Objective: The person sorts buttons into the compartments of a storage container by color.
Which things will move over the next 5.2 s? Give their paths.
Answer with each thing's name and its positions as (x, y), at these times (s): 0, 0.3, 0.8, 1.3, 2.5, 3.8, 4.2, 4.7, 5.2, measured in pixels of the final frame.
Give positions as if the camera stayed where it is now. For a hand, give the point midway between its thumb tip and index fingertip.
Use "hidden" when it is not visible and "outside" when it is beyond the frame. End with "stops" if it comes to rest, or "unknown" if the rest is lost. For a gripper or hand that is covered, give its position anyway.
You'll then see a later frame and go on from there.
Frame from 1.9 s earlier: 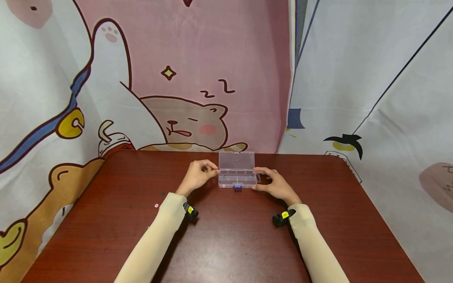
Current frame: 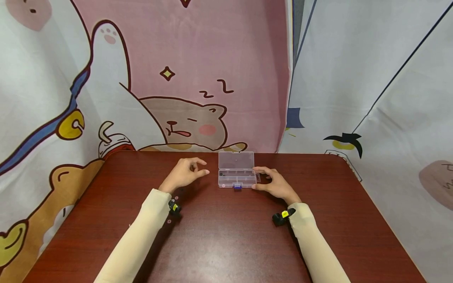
small black button: (163, 194) (163, 194) (163, 194) (163, 194) (163, 194) (164, 193) (164, 193) (167, 188) (173, 184)
left hand: (213, 169) (207, 171) (193, 177) (183, 182) (167, 193) (167, 194) (167, 193) (170, 189) (177, 185)

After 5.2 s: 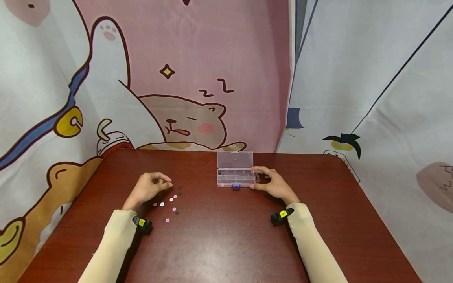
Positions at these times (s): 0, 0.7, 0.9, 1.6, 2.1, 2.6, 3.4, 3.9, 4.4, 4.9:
small black button: (172, 183) (182, 180) (185, 178) (196, 176) (205, 174) (213, 173) (223, 169) (224, 168) (223, 173) hidden
left hand: (176, 184) (186, 180) (189, 179) (200, 177) (210, 175) (218, 174) (229, 170) (230, 168) stops

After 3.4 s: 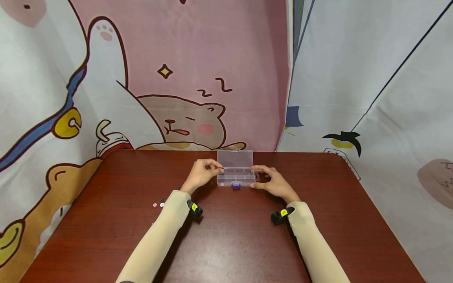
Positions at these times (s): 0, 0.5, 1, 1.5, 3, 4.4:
left hand: (228, 170) (229, 168) (230, 167) (227, 166) (202, 175) (168, 195)

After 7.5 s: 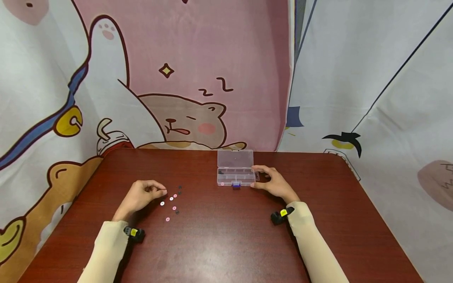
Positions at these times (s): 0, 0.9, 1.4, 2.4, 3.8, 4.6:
small pink button: (165, 191) (175, 186) (184, 185) (201, 179) (220, 180) (220, 180)
left hand: (170, 192) (181, 186) (189, 185) (207, 180) (226, 174) (218, 172)

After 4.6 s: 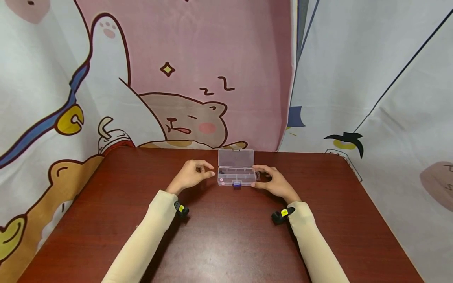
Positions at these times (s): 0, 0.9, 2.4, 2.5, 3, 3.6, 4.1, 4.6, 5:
left hand: (219, 172) (197, 176) (168, 195) (167, 196) (166, 198) (166, 199) (166, 198) (167, 197) (169, 194)

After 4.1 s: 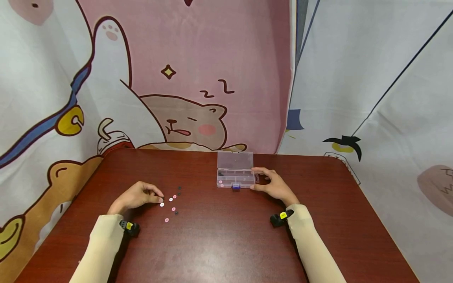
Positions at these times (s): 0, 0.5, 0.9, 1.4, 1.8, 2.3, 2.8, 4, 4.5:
small black button: (163, 198) (164, 197) (166, 194) (174, 188) (180, 184) (188, 183) (196, 178) (214, 174) (220, 172)
left hand: (165, 200) (166, 198) (169, 196) (177, 190) (184, 186) (192, 184) (201, 180) (218, 175) (224, 173)

